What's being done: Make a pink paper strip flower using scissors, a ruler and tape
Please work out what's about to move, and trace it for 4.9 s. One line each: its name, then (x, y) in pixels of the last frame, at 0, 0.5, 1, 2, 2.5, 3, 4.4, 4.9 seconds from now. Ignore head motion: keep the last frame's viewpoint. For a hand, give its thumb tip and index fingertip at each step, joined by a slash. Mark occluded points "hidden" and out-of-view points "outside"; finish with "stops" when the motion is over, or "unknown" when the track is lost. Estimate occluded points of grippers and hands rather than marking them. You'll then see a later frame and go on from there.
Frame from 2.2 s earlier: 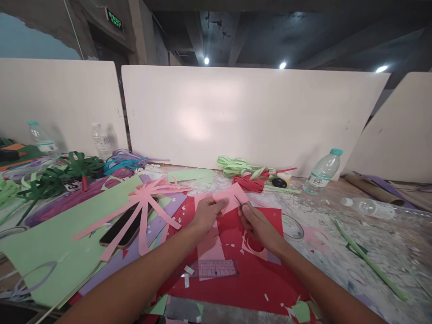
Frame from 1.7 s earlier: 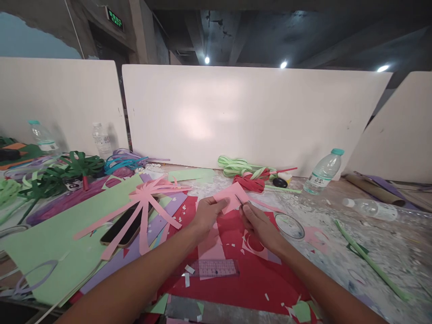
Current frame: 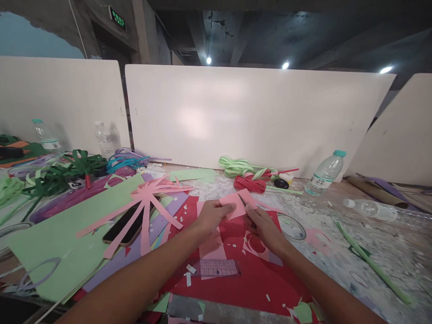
pink paper strip flower: (146, 197) (146, 197) (146, 197) (146, 197) (146, 197) (146, 197) (167, 177) (223, 169)
small scissors: (246, 209) (246, 208) hidden hidden hidden (241, 228) (252, 232) (252, 232)
pink paper square: (232, 206) (233, 208) (232, 218) (215, 262) stops
small pink paper strip: (247, 198) (247, 200) (238, 205) (231, 197) (231, 197) (230, 191) (241, 205) (255, 182)
left hand: (240, 204)/(229, 215) (241, 206)/(228, 217) (236, 201)/(238, 200) (228, 200)/(222, 201) (229, 201)/(222, 201) (227, 194)/(220, 196) (165, 163)/(165, 152) (224, 156)/(217, 145)
right hand: (244, 204)/(256, 222) (245, 204)/(254, 220) (239, 210)/(249, 226) (238, 217)/(245, 229) (245, 209)/(248, 222) (235, 226)/(247, 229) (244, 201)/(245, 211) (263, 179)/(254, 177)

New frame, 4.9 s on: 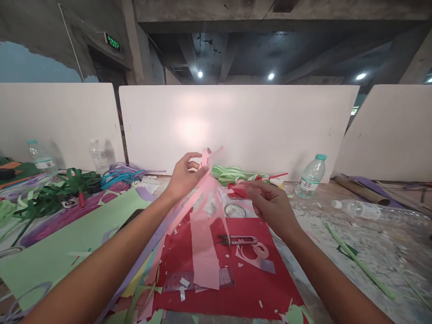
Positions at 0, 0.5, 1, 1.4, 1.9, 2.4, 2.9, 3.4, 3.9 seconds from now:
pink paper strip flower: (206, 183) (222, 216) (220, 225) (221, 227) (220, 227) (220, 227) (221, 230) (217, 213) (200, 195)
small scissors: (236, 240) (236, 240) (236, 240) (236, 240) (236, 240) (236, 240) (236, 240) (236, 240) (235, 215)
left hand: (211, 168)/(205, 159) (222, 197)/(213, 185) (226, 206)/(218, 193) (227, 207)/(220, 197) (224, 205)/(218, 198) (225, 207)/(218, 198) (227, 221)/(221, 219) (215, 201)/(212, 208) (201, 189)/(199, 199)
right hand: (246, 188)/(240, 187) (231, 208)/(227, 201) (228, 220)/(245, 220) (227, 222)/(238, 225) (226, 221)/(239, 223) (226, 221)/(236, 218) (228, 217)/(236, 209) (238, 208)/(238, 203) (242, 222)/(248, 223)

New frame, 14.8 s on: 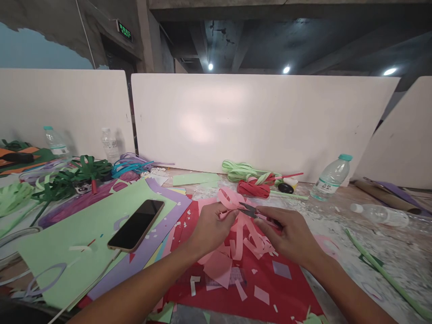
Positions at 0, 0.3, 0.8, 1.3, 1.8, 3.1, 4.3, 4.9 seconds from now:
left hand: (239, 210)/(240, 222) (235, 210)/(237, 222) (235, 211)/(232, 225) (232, 210)/(228, 223) (236, 211)/(237, 225) (232, 214)/(220, 220) (230, 200)/(221, 218) (232, 203)/(230, 215)

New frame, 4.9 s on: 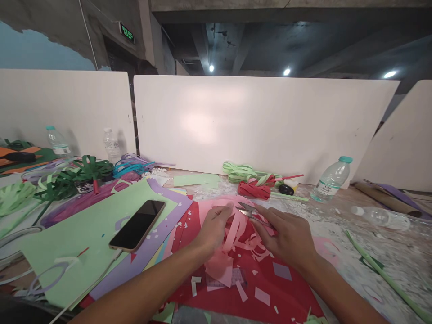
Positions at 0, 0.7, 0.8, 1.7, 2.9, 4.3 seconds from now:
pink paper strip flower: (236, 220) (235, 219) (238, 216) (244, 221) (248, 203) (198, 195)
small scissors: (251, 212) (252, 211) (259, 206) hidden hidden (235, 214)
left hand: (233, 204)/(231, 216) (232, 204)/(228, 215) (233, 204)/(224, 217) (243, 211)/(227, 221) (248, 209)/(260, 171) (196, 183)/(195, 172)
right hand: (256, 219)/(254, 208) (258, 218)/(255, 209) (261, 212)/(260, 204) (250, 213)/(247, 212) (251, 182)/(249, 187) (243, 208)/(238, 209)

